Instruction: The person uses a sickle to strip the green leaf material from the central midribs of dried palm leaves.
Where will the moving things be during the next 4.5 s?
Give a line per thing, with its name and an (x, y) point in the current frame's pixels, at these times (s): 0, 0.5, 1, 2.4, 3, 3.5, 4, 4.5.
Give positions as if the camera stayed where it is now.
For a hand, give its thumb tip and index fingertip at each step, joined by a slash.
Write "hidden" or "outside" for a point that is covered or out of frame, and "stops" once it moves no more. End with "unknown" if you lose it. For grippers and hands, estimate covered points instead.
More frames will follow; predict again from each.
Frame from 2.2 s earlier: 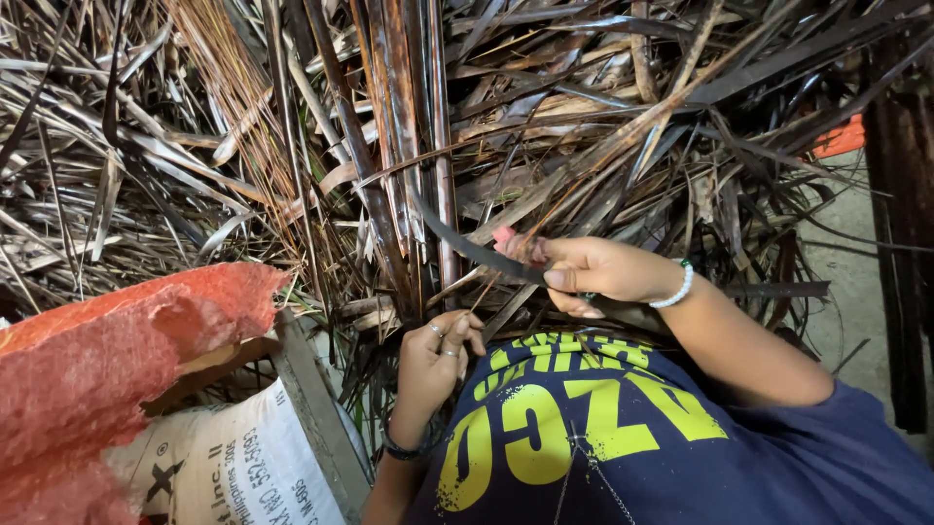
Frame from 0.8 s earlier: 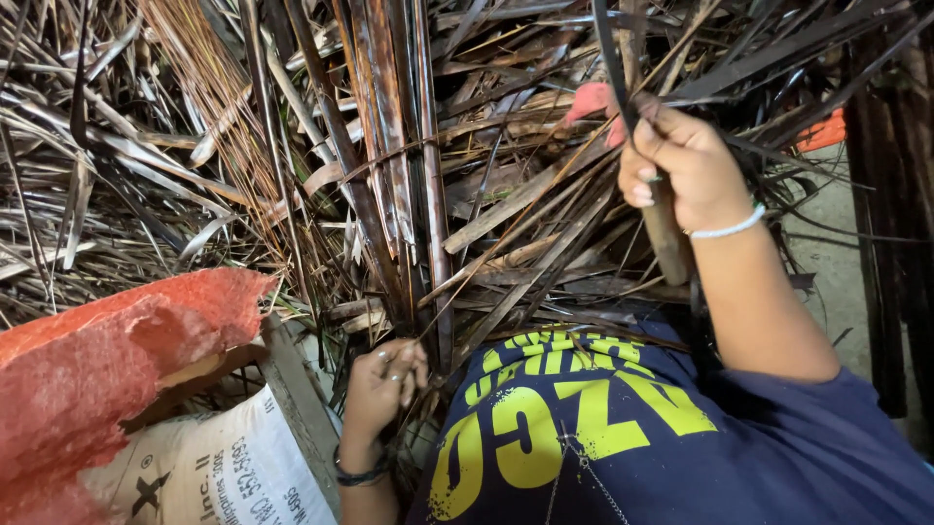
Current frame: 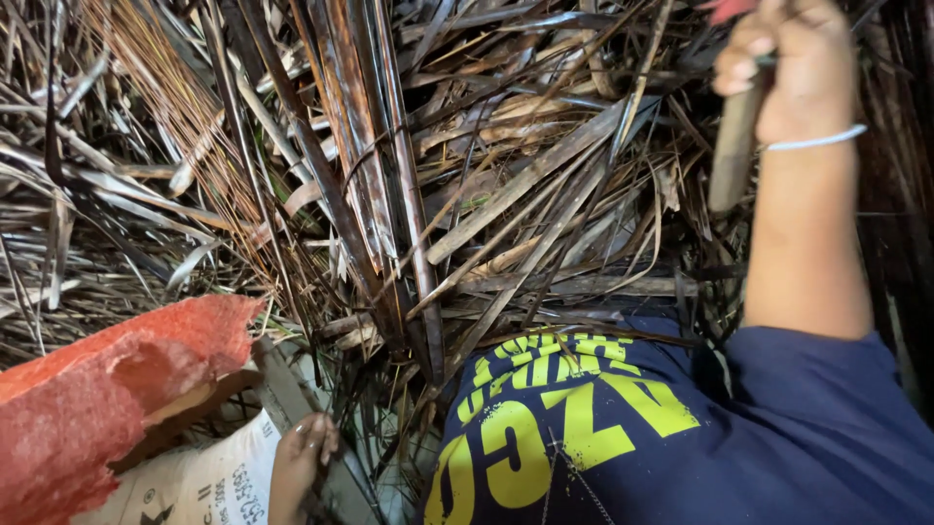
curved sickle with wooden handle: (756, 66) (480, 307) (516, 236) (517, 218) (571, 160) (577, 154) (638, 112) (584, 170)
thin palm midrib: (540, 233) (522, 186) (521, 195) (513, 205) (526, 210) (526, 206) (528, 214) (532, 230)
left hand: (324, 410)/(336, 437) (448, 297)/(458, 302) (457, 308)/(472, 322) (414, 340)/(429, 357) (401, 357)/(414, 376) (382, 376)/(394, 394) (334, 404)/(340, 430) (365, 406)/(365, 430)
right hand: (739, 18)/(760, 34) (503, 296)/(472, 294) (518, 236)/(501, 245) (531, 228)/(498, 201) (579, 169)/(552, 154) (586, 162)/(567, 168) (644, 118)/(633, 135) (599, 177)/(570, 179)

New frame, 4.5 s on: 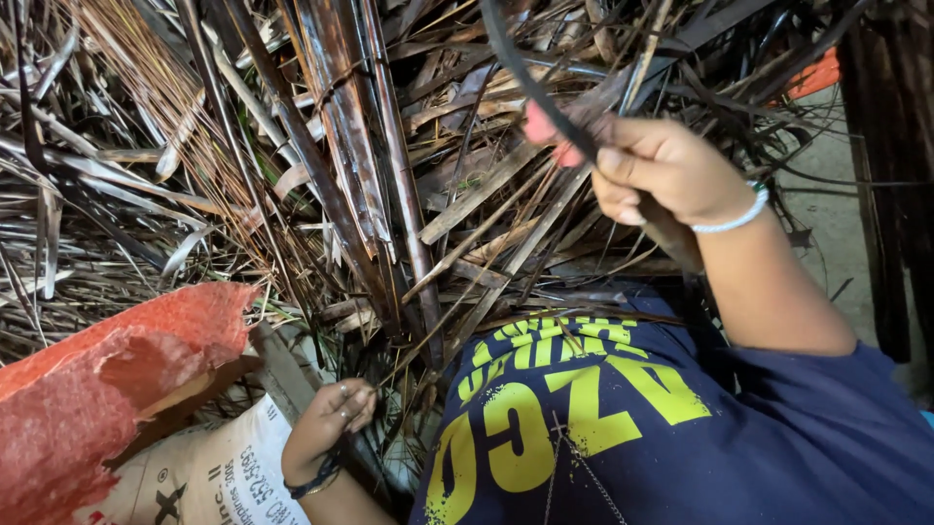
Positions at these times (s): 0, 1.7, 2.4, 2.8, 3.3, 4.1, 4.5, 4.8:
curved sickle with wooden handle: (587, 146) (602, 93) (500, 177) (483, 211) (565, 107) (486, 208) (543, 149) (518, 183)
thin palm midrib: (533, 211) (512, 191) (498, 164) (499, 155) (500, 157) (509, 160) (514, 176) (511, 169)
left hand: (366, 393)/(368, 417) (384, 327)/(394, 320) (435, 299)/(441, 286) (428, 302)/(437, 296) (403, 330)/(413, 355) (434, 318)/(449, 308) (426, 325)/(446, 329) (427, 322)/(448, 333)
right hand: (603, 154)/(571, 156) (609, 98)/(600, 132) (517, 196)/(509, 201) (497, 210)/(475, 211) (572, 133)/(536, 88) (509, 209)/(488, 211) (553, 163)/(513, 146) (534, 197)/(514, 204)

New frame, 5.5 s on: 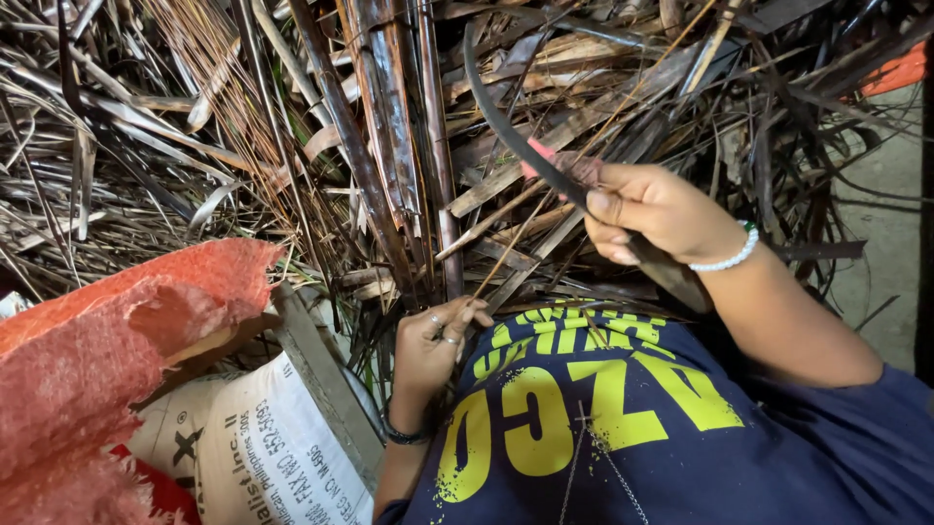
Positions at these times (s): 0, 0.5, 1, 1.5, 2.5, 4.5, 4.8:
curved sickle with wooden handle: (575, 194) (671, 116) (597, 178) (611, 166) (720, 102) (881, 71) (673, 224)
thin palm midrib: (584, 157) (581, 178) (606, 143) (601, 158) (605, 190) (546, 220) (353, 237)
left hand: (471, 312)/(486, 314) (448, 327)/(463, 325) (486, 282)/(499, 268) (482, 302)/(504, 306) (452, 336)/(463, 350) (287, 360)/(305, 355) (152, 387)/(25, 386)
right hand: (587, 201)/(542, 168) (675, 116)/(637, 87) (611, 183)/(575, 171) (623, 184)/(579, 148) (725, 109)/(690, 75) outside/(908, 16) (669, 230)/(620, 232)

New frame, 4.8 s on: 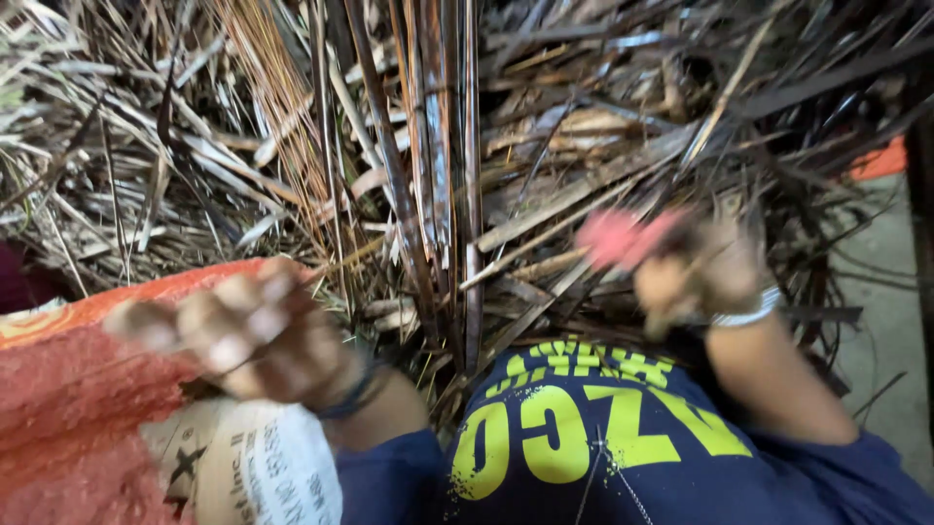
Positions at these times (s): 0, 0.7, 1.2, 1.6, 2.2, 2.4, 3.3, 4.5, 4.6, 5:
curved sickle with wooden handle: (686, 248) (719, 178) (676, 198) (612, 232) (604, 219) (667, 182) (590, 236) (567, 269) (611, 217) (658, 185)
thin palm midrib: (423, 233) (602, 204) (666, 207) (645, 190) (624, 182) (630, 191) (612, 192) (594, 217) (592, 229) (597, 220)
left hand: (237, 345)/(152, 323) (543, 328)/(576, 327) (549, 281)/(557, 274) (540, 286)/(543, 274) (521, 295)/(523, 284) (509, 304)/(509, 292) (556, 288)/(559, 267) (538, 309)/(550, 325) (534, 309)/(546, 322) (516, 305)/(528, 324)
right hand: (682, 253)/(641, 253) (726, 189)/(680, 173) (683, 213)/(656, 206) (625, 240)/(608, 240) (618, 231)/(600, 234) (660, 210)/(655, 202) (607, 240)/(586, 233) (592, 273)/(570, 267) (612, 247)/(610, 254) (666, 186)/(650, 184)

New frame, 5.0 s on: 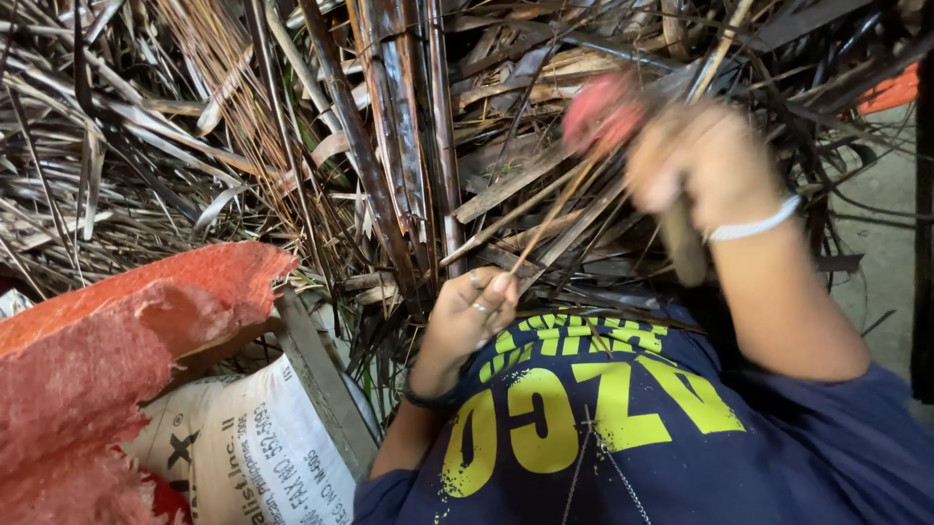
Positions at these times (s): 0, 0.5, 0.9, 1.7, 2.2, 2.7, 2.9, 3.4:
curved sickle with wooden handle: (652, 131) (595, 104) (587, 105) (588, 114) (588, 105) (584, 103) stops
thin palm midrib: (584, 175) (222, 268) hidden hidden hidden hidden hidden hidden
long dried brown palm leaf: (360, 146) (360, 146) (360, 146) (360, 146) (351, 153) (331, 145) (279, 139) outside
left hand: (500, 273)/(513, 292) (286, 237)/(305, 247) (47, 280)/(33, 273) (250, 156)/(248, 140) (362, 201)/(364, 197) (358, 240)/(341, 216) (328, 232)/(303, 209) (402, 134)/(390, 73)
right hand: (661, 132)/(644, 130) (595, 105)/(598, 114) (591, 105)/(596, 118) (590, 113)/(593, 125) (591, 104)/(587, 111) (587, 101)/(588, 112) (588, 99)/(588, 108) (594, 103)/(585, 89)

